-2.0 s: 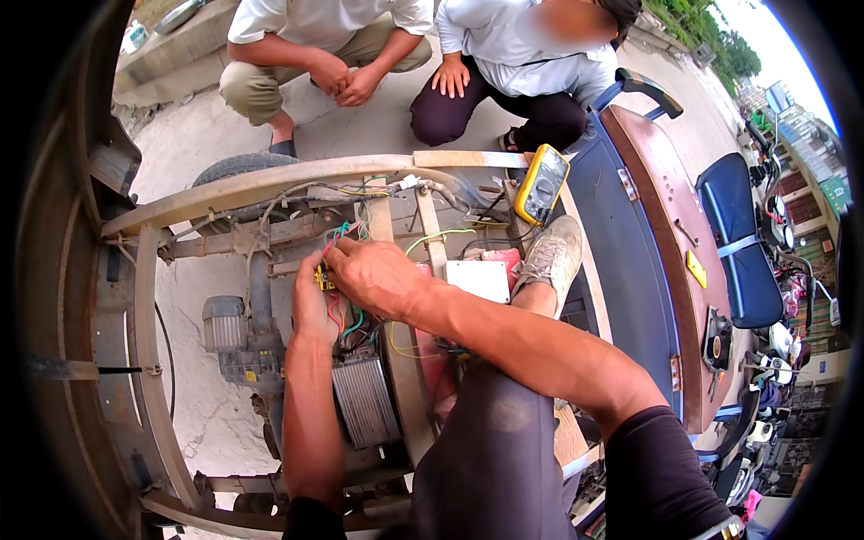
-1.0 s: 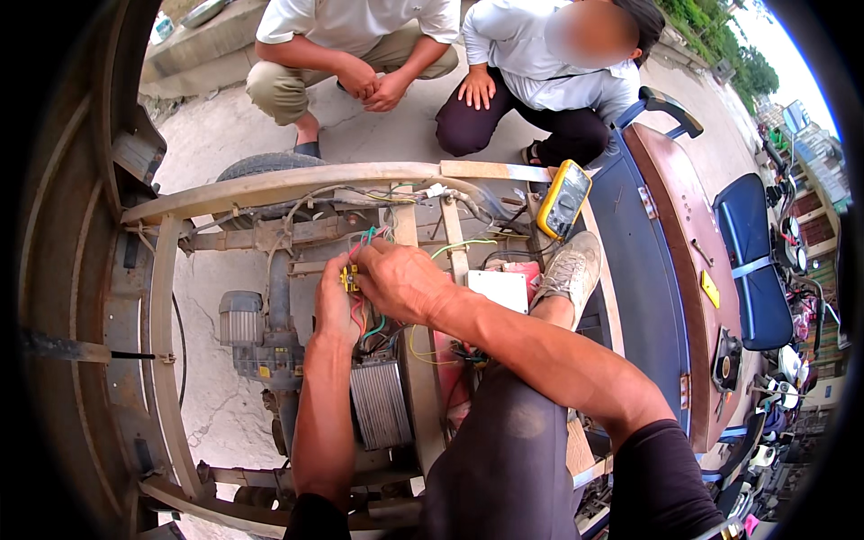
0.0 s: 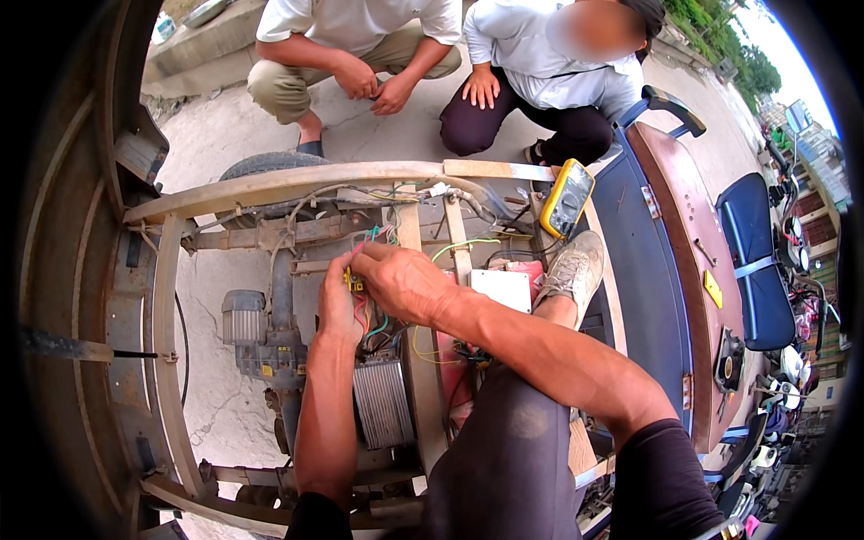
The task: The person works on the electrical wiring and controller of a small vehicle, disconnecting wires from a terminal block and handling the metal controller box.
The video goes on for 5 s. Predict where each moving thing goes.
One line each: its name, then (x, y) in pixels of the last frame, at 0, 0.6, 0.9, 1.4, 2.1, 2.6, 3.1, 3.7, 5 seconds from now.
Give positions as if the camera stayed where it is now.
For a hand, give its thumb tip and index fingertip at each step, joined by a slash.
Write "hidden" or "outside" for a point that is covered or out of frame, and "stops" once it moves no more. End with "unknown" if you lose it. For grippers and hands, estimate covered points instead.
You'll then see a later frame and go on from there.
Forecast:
right hand: (372, 286)/(364, 267) (378, 281)/(372, 265) (372, 281)/(364, 267) (372, 287)/(358, 267) (375, 258)/(369, 273) (356, 277)/(363, 270) stops

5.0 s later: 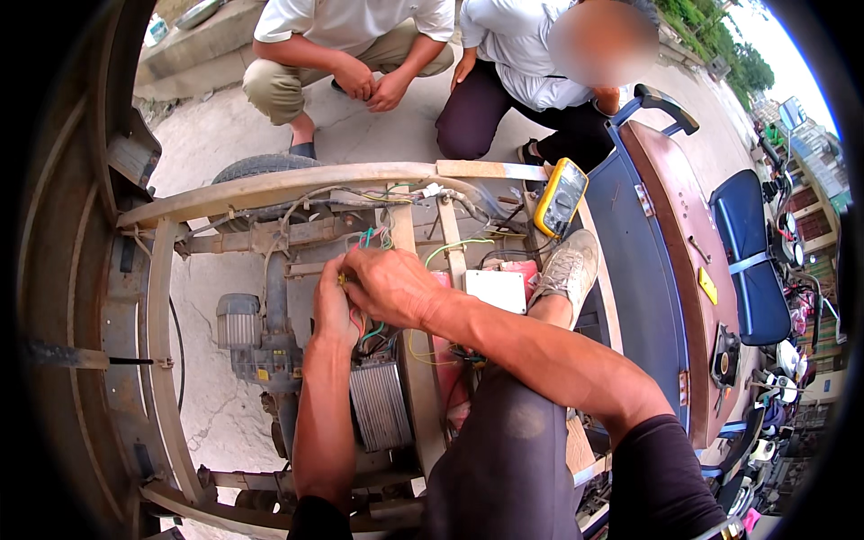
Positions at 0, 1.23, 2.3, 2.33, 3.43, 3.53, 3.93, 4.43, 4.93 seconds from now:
yellow terminal block: (343, 279) (363, 276) (356, 277) (357, 277) (362, 279) (388, 272) (374, 276) stops
bunch of red, green and yellow wires with ring terminals: (366, 327) (358, 316) (351, 316) (352, 316) (360, 316) (386, 308) (372, 314) stops
left hand: (338, 255)/(357, 253) (334, 254)/(348, 255) (323, 256)/(338, 256) (324, 256)/(338, 256) (340, 254)/(359, 253) (350, 251)/(370, 249) (341, 254)/(360, 250) (341, 253)/(356, 259) (342, 258)/(354, 257)
right hand: (356, 281)/(360, 272) (671, 211)/(674, 213) (693, 218)/(692, 225) (693, 218)/(692, 225) (711, 191)/(711, 180) (691, 182)/(687, 174) (389, 233)/(399, 234) (373, 246)/(379, 257) (372, 261)/(373, 258)

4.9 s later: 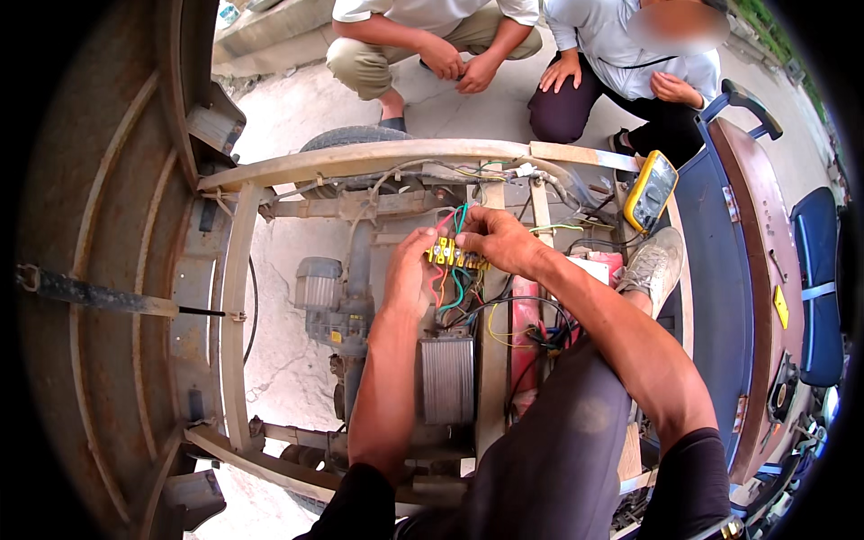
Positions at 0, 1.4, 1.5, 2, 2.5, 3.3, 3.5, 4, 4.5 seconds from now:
bunch of red, green and yellow wires with ring terminals: (451, 286) (448, 287) (447, 285) (445, 284) (446, 284) (443, 287) (428, 284) (423, 275) (420, 283)
left hand: (428, 232)/(439, 232) (429, 262)/(432, 271) (436, 264)/(439, 273) (440, 266)/(443, 273) (436, 265)/(438, 270) (444, 267)/(443, 271) (427, 264)/(427, 269) (445, 272)/(442, 270) (428, 274)/(432, 269)
right hand: (458, 237)/(458, 235) (462, 244)/(462, 237) (462, 244)/(462, 237) (461, 244)/(461, 239) (462, 243)/(463, 240) (464, 246)/(464, 238) (462, 243)/(460, 237) (469, 232)/(457, 233) (480, 237)/(462, 230)

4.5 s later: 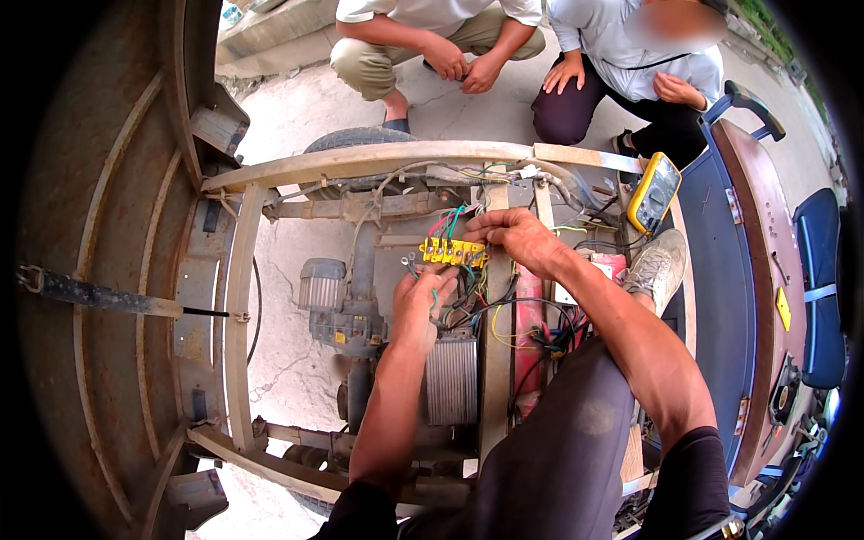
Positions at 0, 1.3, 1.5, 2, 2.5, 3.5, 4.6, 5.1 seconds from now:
bunch of red, green and yellow wires with ring terminals: (427, 283) (424, 283) (426, 283) (427, 283) (425, 287) (421, 296) (418, 277) (403, 278)
left hand: (434, 275)/(438, 270) (423, 266)/(421, 254) (427, 267)/(423, 253) (430, 269)/(426, 249) (423, 267)/(426, 257) (410, 275)/(427, 289) (444, 291)/(430, 272) (426, 284)/(414, 269)
right hand: (486, 238)/(468, 231) (491, 250)/(489, 249) (481, 249)/(480, 248) (495, 254)/(494, 250) (496, 257)/(497, 258) (525, 289)/(510, 287) (518, 292)/(496, 247) (512, 321)/(490, 295)

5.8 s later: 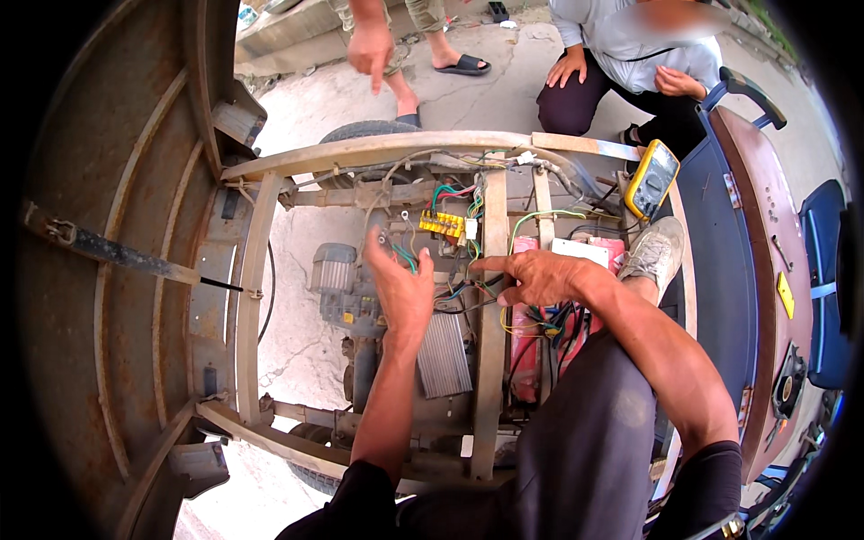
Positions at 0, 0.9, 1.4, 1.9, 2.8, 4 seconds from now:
left hand: (423, 252)/(378, 230) (440, 251)/(433, 251) (473, 267)/(463, 265) (469, 267)/(466, 257) (460, 264)/(448, 256) (458, 260)/(451, 252)
right hand: (505, 298)/(480, 267) (505, 303)/(493, 294) (497, 291)/(493, 288) (494, 252)/(497, 259) (491, 248)/(497, 225) (495, 240)/(479, 218)

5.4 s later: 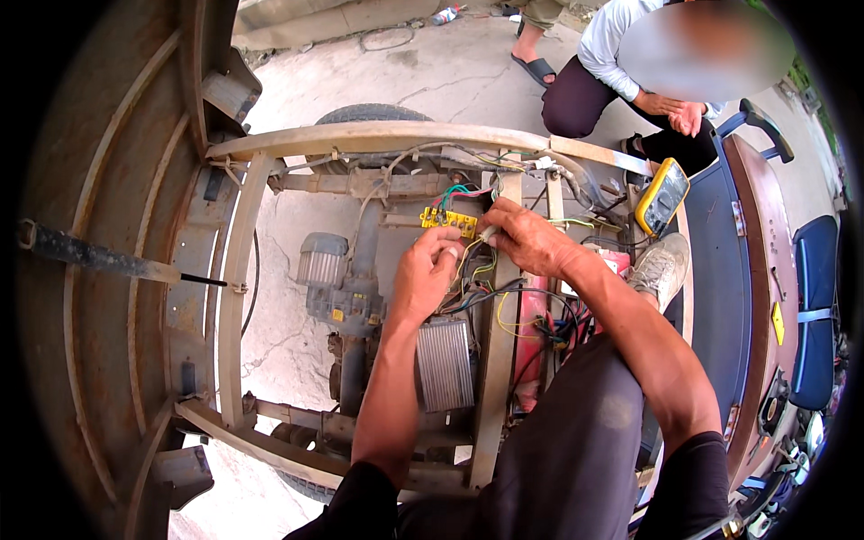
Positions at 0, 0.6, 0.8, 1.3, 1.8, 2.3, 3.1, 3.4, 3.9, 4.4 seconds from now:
white plastic wire plug: (485, 238) (484, 239) (488, 236) (482, 237) (482, 238) (485, 239) (489, 240) (473, 253) (477, 253) (486, 247)
white plastic wire socket: (491, 231) (491, 232) (493, 231) (489, 232) (491, 233) (493, 235) (497, 235) (512, 221) (514, 219) hidden
left hand: (449, 254)/(456, 235) (459, 256)/(460, 243) (471, 260)/(466, 243) (485, 249)/(476, 233) (489, 255)/(479, 238) (490, 253)/(479, 236) (491, 256)/(481, 240) (475, 260)/(466, 245) (494, 252)/(480, 237) (502, 248)/(490, 239)
right hand: (495, 240)/(483, 230) (496, 238)/(484, 229) (496, 238)/(486, 228) (492, 238)/(487, 229) (494, 239)/(490, 233) (494, 239)/(492, 236) (498, 244)/(493, 238) (511, 225)/(507, 222) (518, 224)/(523, 223) (518, 229)/(523, 225)

